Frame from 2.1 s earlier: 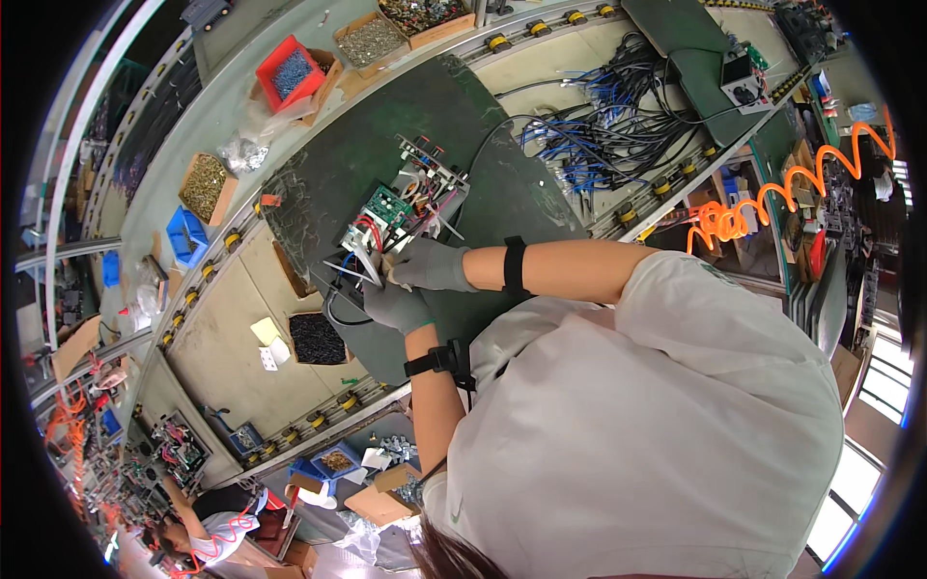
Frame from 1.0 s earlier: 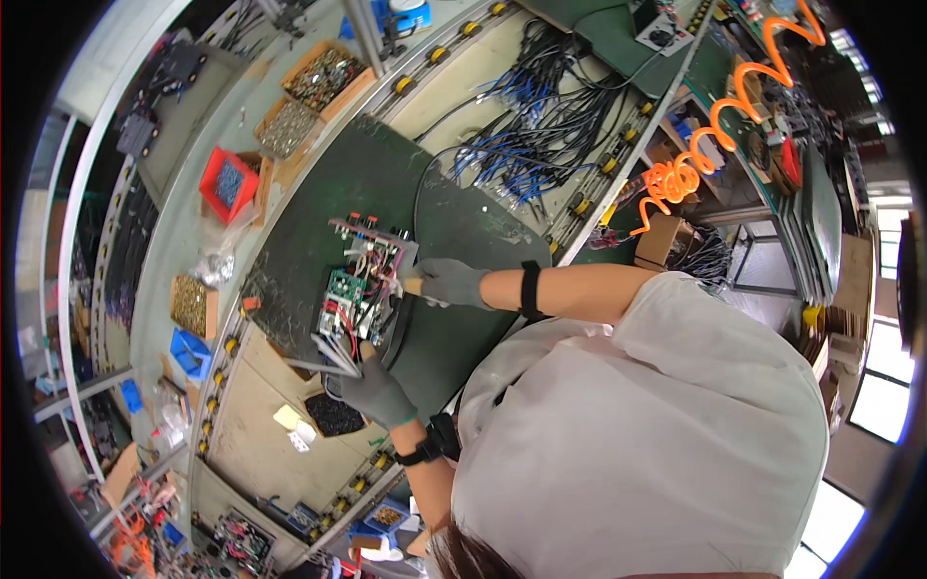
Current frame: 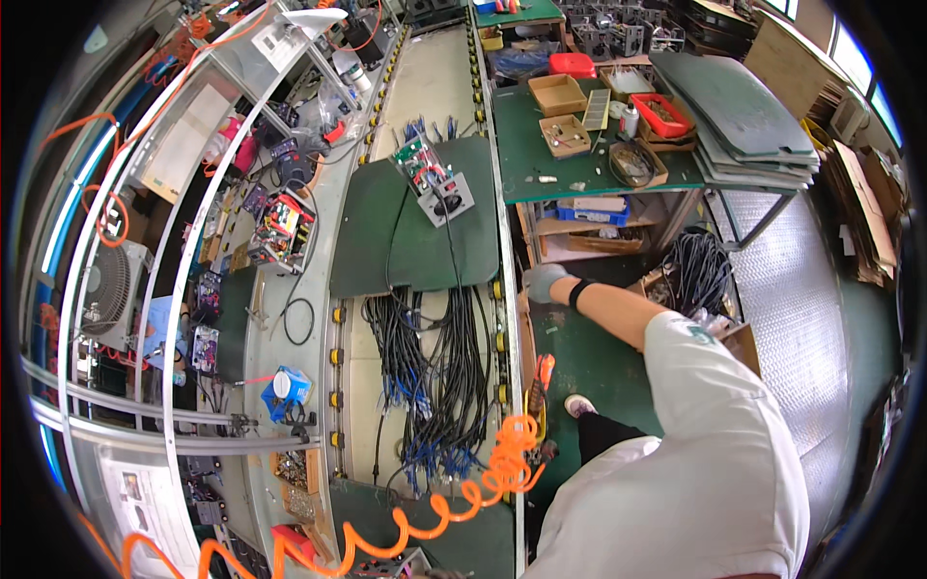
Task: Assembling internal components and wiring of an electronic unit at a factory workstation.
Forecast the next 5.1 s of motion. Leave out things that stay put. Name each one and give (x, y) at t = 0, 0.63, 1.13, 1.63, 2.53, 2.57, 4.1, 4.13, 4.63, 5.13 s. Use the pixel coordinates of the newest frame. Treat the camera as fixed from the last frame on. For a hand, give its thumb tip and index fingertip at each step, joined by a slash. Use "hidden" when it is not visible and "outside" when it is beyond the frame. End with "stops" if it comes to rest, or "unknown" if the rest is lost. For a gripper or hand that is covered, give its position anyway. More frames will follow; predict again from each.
open electronic unit with fan panel: (433, 181) (433, 181) (433, 181) (428, 191) (419, 221) (419, 221) (422, 217) (421, 217) (412, 244) (412, 244)
dark green work pallet: (416, 221) (421, 216) (417, 233) (409, 248) stops
left hand: (415, 547)/(419, 535) (396, 471)/(401, 471) (414, 497)/(419, 503) (425, 516)/(431, 524) outside outside outside outside outside outside
right hand: (533, 291)/(533, 286) (493, 292)/(480, 265) (492, 312)/(481, 281) (462, 218)/(466, 209) (412, 344)/(419, 350) (406, 345)/(413, 357) (448, 197)/(457, 192) (451, 198)/(457, 192) (545, 244)/(544, 212) (419, 514)/(397, 504)

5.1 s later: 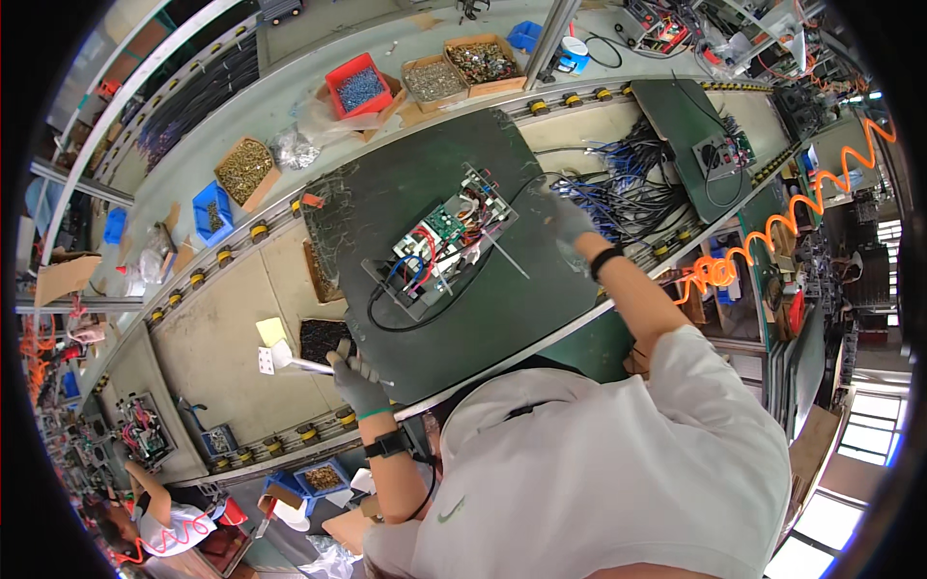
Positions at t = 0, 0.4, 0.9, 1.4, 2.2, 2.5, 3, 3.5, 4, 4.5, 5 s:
open electronic unit with circuit boards: (446, 243) (446, 243) (446, 243) (446, 243) (446, 243) (451, 232) (493, 238) (558, 216) (645, 185) (665, 186) (665, 186)
worn dark green work pallet: (452, 258) (452, 258) (452, 258) (452, 258) (452, 258) (452, 258) (452, 258) (511, 229) (600, 197) (622, 175) (625, 177)
bunch of white sleeves: (309, 365) (337, 438) (346, 416) (379, 485) (348, 492) (327, 441) (322, 342) (360, 277) (356, 321) (352, 395) (381, 440)
black power cable: (490, 253) (500, 270) (528, 230) (438, 350) (428, 365) (428, 365) (428, 365) (616, 285) hidden hidden hidden
left hand: (326, 353)/(347, 350) (349, 421)/(361, 408) (366, 401)/(371, 395) (391, 465)/(398, 465) (352, 472)/(356, 466) (345, 427)/(347, 422) (343, 340)/(352, 340) (386, 285)/(389, 295) (384, 325)/(385, 324) (374, 385)/(379, 375) (403, 439)/(403, 440)
right hand: (552, 217)/(546, 190) (547, 234)/(540, 215) (645, 79)/(653, 69) (494, 287)/(489, 276) (445, 317)/(422, 305) (378, 301)/(360, 272) (466, 327)/(467, 325) (544, 293)/(544, 291) (649, 229)/(644, 218) (566, 248)/(562, 238) (538, 317)/(525, 310)

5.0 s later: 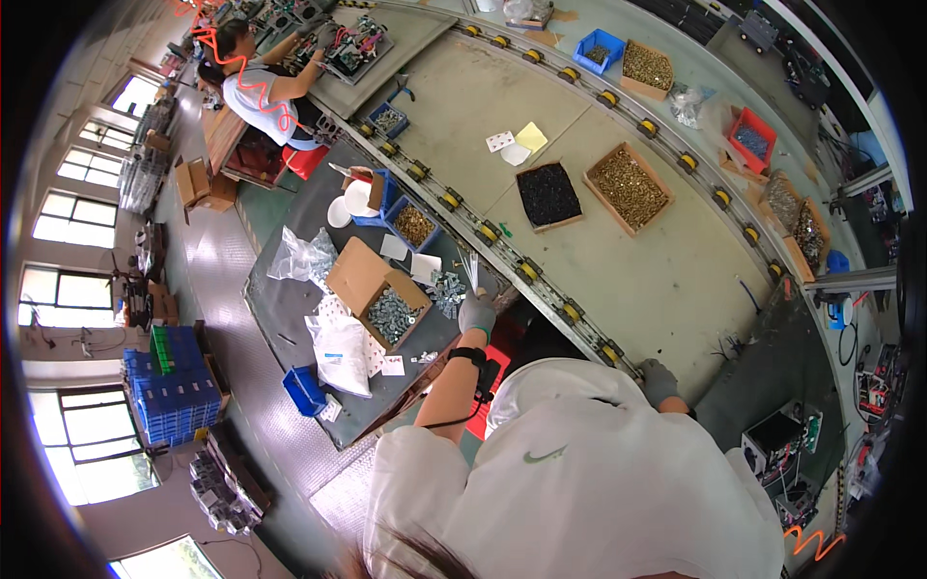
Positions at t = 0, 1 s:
left hand: (481, 295)/(477, 296) (480, 281)/(457, 260)
right hand: (639, 381)/(640, 367) (648, 364)/(649, 354)

